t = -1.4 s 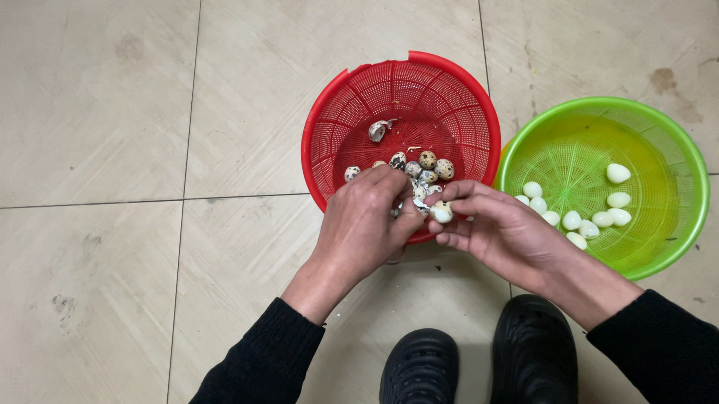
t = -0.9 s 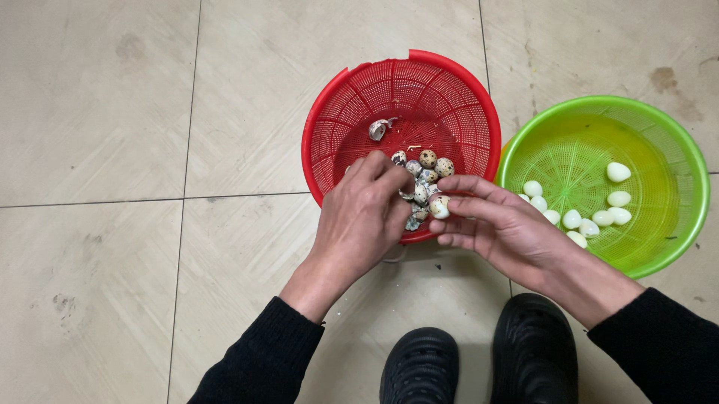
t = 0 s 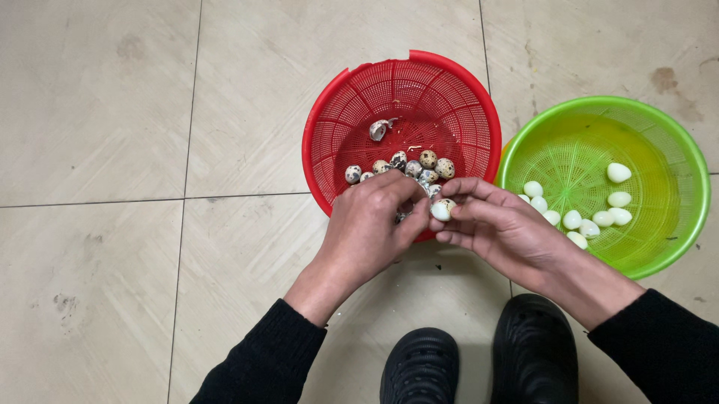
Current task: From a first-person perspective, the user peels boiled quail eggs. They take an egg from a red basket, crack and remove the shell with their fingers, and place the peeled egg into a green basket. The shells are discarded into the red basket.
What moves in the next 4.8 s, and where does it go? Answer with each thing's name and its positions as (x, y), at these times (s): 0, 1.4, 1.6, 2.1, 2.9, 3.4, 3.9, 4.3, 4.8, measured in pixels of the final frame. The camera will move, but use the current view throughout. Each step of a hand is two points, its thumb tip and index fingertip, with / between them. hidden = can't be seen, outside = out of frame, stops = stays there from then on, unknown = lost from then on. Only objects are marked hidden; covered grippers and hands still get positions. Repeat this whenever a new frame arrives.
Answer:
partly peeled quail egg: (443, 210) (443, 208) (443, 210) (442, 213) (446, 202) (417, 217) (418, 216) (416, 230) (420, 230)
left hand: (428, 206)/(420, 210) (431, 211)/(422, 212) (433, 211)/(421, 213) (429, 209)/(423, 212) (409, 198)/(399, 201) (403, 275)/(396, 259) (406, 270)/(403, 255) (400, 239)/(404, 233) (411, 238)/(404, 239)
right hand: (453, 212)/(440, 191) (448, 202)/(437, 193) (446, 203)/(435, 195) (445, 208)/(432, 194) (458, 204)/(441, 182) (426, 222)/(418, 200) (426, 217)/(420, 196) (423, 229)/(417, 210) (425, 226)/(418, 209)

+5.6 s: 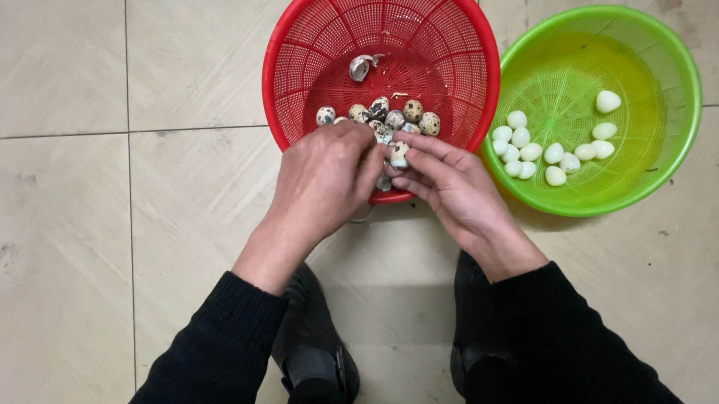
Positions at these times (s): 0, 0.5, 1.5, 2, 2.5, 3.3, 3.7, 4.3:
left hand: (380, 151)/(369, 162) (389, 161)/(378, 165) (388, 161)/(376, 163) (388, 161)/(377, 159) (390, 159)/(380, 156) (381, 153)/(372, 152) (379, 152)/(366, 159) (389, 153)/(385, 156)

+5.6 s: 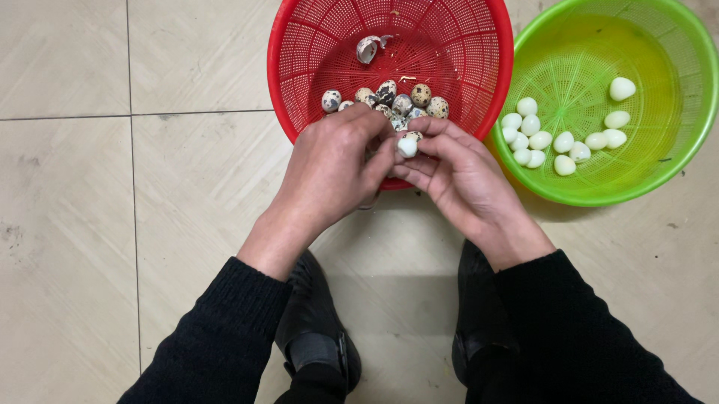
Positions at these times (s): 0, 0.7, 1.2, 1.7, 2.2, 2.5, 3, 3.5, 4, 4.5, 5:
left hand: (395, 146)/(386, 147) (384, 139)/(384, 138) (396, 146)/(384, 150) (394, 144)/(381, 150) (392, 149)/(381, 150) (393, 148)/(380, 152) (391, 146)/(378, 150) (395, 145)/(380, 149) (395, 151)/(382, 146) (390, 143)/(374, 144) (378, 132)/(366, 137)
right hand: (420, 142)/(411, 123) (419, 142)/(405, 120) (410, 140)/(403, 120) (406, 142)/(401, 123) (405, 143)/(400, 123) (405, 143)/(400, 123) (405, 145)/(399, 124) (405, 145)/(399, 124) (402, 146)/(396, 127) (408, 148)/(393, 127) (416, 146)/(398, 126)

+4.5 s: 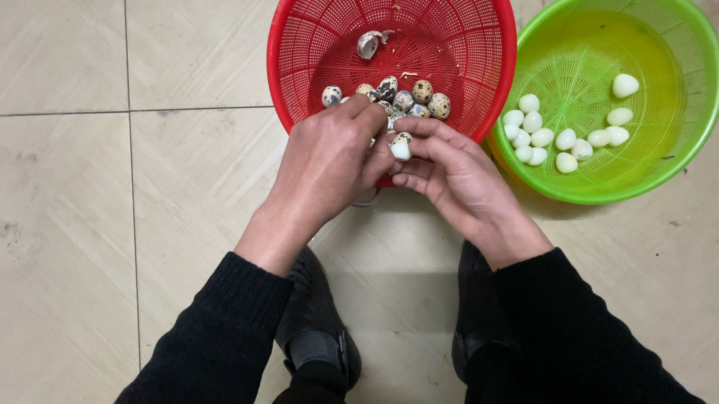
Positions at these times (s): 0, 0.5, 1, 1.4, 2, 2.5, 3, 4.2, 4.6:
left hand: (391, 140)/(374, 141) (378, 129)/(367, 133) (393, 144)/(380, 146) (392, 144)/(379, 146) (390, 141)/(378, 144) (383, 138)/(374, 139) (372, 131)/(371, 128) (388, 144)/(377, 144) (388, 143)/(377, 145)

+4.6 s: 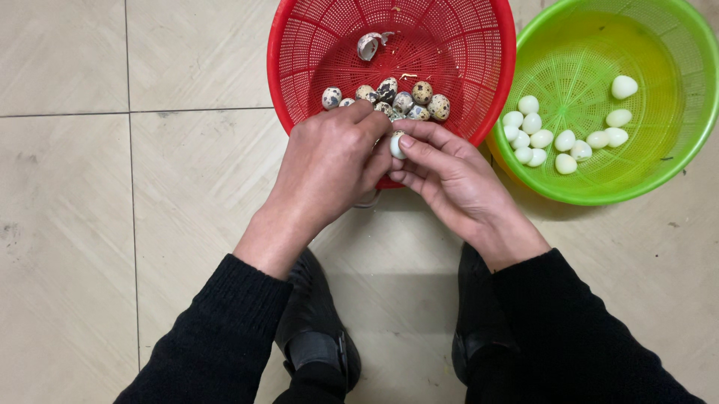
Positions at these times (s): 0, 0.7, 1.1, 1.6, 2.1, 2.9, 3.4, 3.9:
left hand: (388, 144)/(377, 146) (390, 140)/(379, 141) (387, 139)/(376, 143) (382, 141)/(378, 138) (393, 143)/(397, 129) (389, 141)/(382, 144) stops

